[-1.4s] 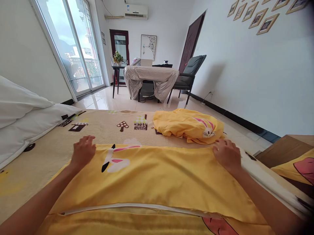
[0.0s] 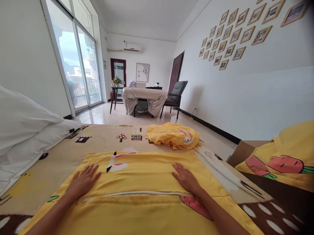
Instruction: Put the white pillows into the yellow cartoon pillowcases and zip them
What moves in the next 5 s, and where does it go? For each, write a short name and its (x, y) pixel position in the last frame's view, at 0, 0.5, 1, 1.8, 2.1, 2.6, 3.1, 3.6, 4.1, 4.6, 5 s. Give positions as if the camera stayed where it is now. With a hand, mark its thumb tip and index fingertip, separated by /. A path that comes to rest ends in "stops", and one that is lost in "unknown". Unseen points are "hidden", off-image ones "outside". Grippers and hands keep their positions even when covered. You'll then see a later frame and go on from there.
yellow rabbit-and-carrot pillowcase: (140, 206) (140, 206) (140, 206) (140, 206) (140, 206) (140, 206) (140, 206) (140, 206) (132, 204) (139, 200) (141, 196)
right hand: (173, 173)/(172, 166) (148, 177)/(143, 173) (164, 164)/(164, 157) (161, 166)/(161, 160) (184, 168)/(183, 162) (158, 165)/(158, 157) (181, 166)/(181, 159) (153, 191)/(150, 181) (153, 214)/(145, 207) (147, 232)/(143, 211) (140, 230)/(137, 219)

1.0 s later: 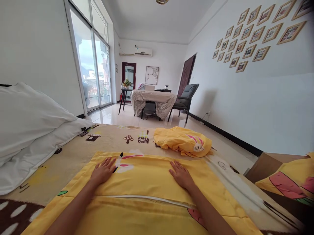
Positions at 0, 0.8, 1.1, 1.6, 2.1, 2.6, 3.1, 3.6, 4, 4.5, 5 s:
yellow rabbit-and-carrot pillowcase: (142, 209) (142, 209) (142, 209) (142, 209) (142, 209) (142, 209) (136, 209) (143, 206) (145, 202) (148, 201) (148, 202)
left hand: (114, 167)/(115, 159) (124, 171)/(124, 164) (99, 170)/(101, 163) (133, 167)/(134, 160) (109, 166)/(114, 158) (124, 192)/(128, 180) (120, 188)/(123, 177) (157, 204)/(158, 181) (155, 190)/(153, 171) (145, 173)/(150, 169) (130, 169)/(138, 165)
right hand: (171, 170)/(171, 162) (168, 173)/(168, 166) (193, 178)/(192, 171) (164, 171)/(164, 163) (190, 175)/(191, 167) (158, 198)/(155, 187) (158, 225)/(150, 215) outside/(147, 219) outside/(141, 226) outside unknown

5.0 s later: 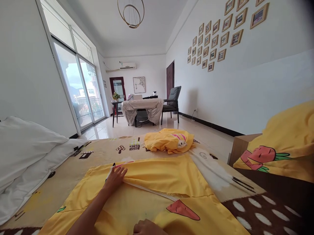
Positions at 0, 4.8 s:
yellow rabbit-and-carrot pillowcase: (142, 204) (79, 214)

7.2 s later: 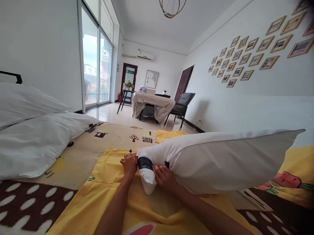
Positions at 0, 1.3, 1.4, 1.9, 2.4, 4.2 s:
yellow rabbit-and-carrot pillowcase: (137, 209) (150, 199) (150, 199) (150, 199) (150, 199) (146, 187)
white pillow with navy label: (209, 163) (192, 161) (193, 162) (190, 159) (192, 155) hidden
left hand: (136, 156)/(138, 158) (167, 174)/(163, 159) (167, 167)/(164, 160) (156, 155)/(155, 159) (161, 160)/(165, 160) (176, 214)/(173, 206)
right hand: (155, 173)/(151, 167) (165, 162)/(164, 164) (166, 162)/(162, 164) (173, 173)/(158, 152) (174, 161)/(159, 143) unknown

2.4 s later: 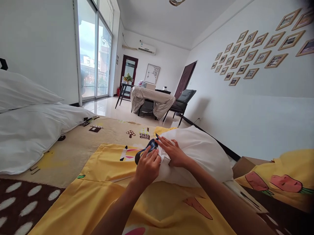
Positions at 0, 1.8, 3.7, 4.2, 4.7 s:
yellow rabbit-and-carrot pillowcase: (145, 199) (139, 187) (126, 224) (133, 218) (119, 215)
white pillow with navy label: (191, 155) hidden (195, 178) (209, 180) (215, 185)
left hand: (157, 160)/(161, 160) (170, 218)/(167, 208) (137, 161)/(137, 163) (133, 177)/(129, 185) (154, 225)/(161, 210)

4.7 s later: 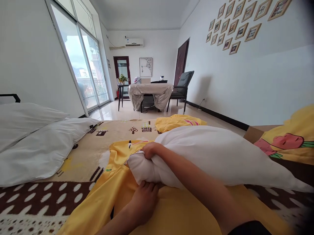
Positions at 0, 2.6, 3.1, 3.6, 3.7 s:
yellow rabbit-and-carrot pillowcase: (125, 193) (163, 197) (167, 186) (152, 173) (147, 169)
white pillow with navy label: (209, 157) (223, 165) (220, 160) (199, 149) (193, 148)
left hand: (156, 197)/(162, 186) (112, 178)/(109, 191) (134, 147)/(130, 144) (120, 151)/(122, 150) (118, 155)/(121, 153)
right hand: (148, 157)/(143, 157) (189, 169)/(188, 169) (184, 186)/(182, 186) (174, 172)/(167, 169) (155, 172)/(149, 169)

